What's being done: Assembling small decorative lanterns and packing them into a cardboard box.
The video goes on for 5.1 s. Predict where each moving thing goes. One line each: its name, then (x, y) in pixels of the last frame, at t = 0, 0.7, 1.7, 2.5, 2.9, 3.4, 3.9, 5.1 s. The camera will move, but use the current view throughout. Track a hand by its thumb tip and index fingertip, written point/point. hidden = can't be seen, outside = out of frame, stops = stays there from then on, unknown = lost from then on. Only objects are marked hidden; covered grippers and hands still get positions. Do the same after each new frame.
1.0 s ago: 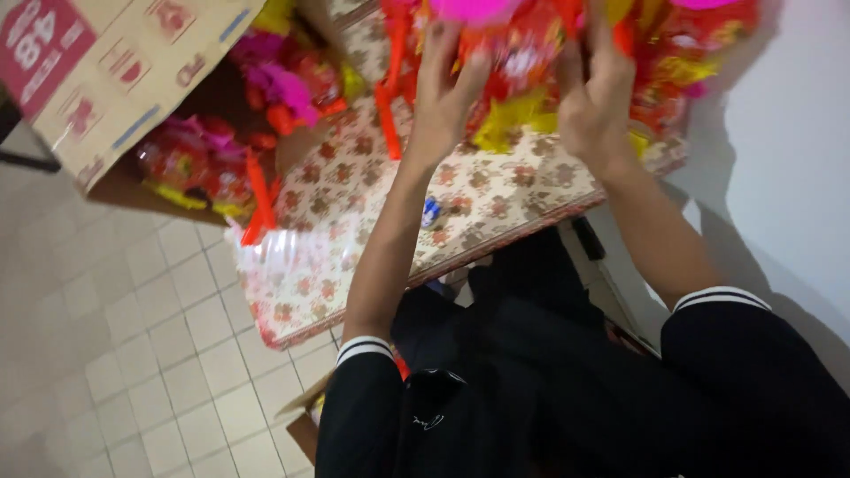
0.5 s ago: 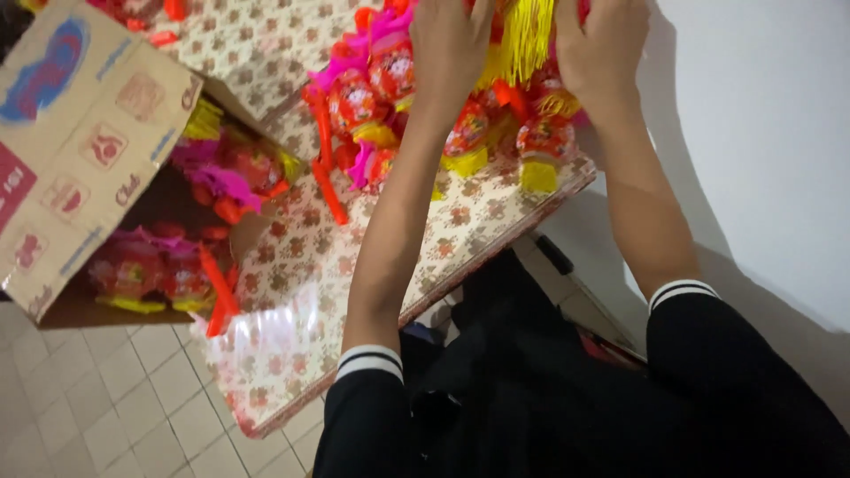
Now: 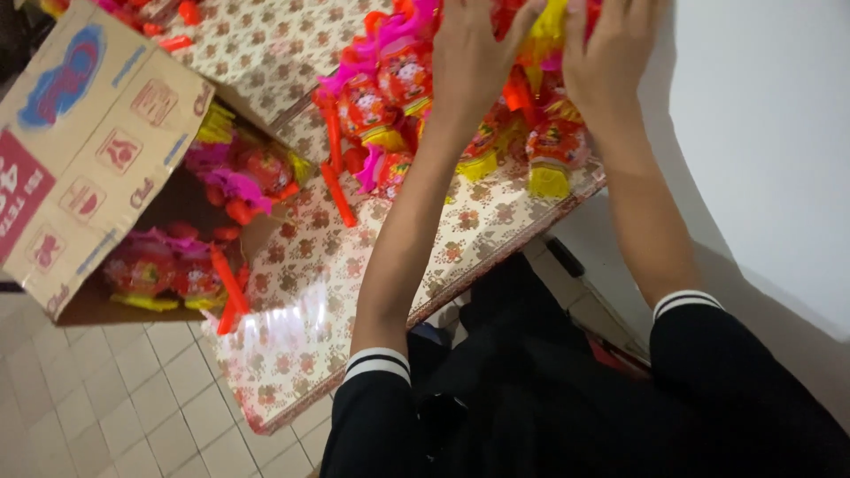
red lantern with pink top and yellow tassel: (545, 19) (461, 43) stops
small red lantern with pink top and orange handle: (252, 169) (252, 169) (253, 177) (283, 220) (278, 226) (275, 231) (288, 220) (294, 211)
left hand: (536, 6)/outside (249, 232)/(248, 238) (250, 218)/(210, 229) (219, 255)/(234, 234) (244, 258)/(242, 241) (281, 241)/(266, 228) (303, 236)/(271, 211) (302, 238)/(290, 223)

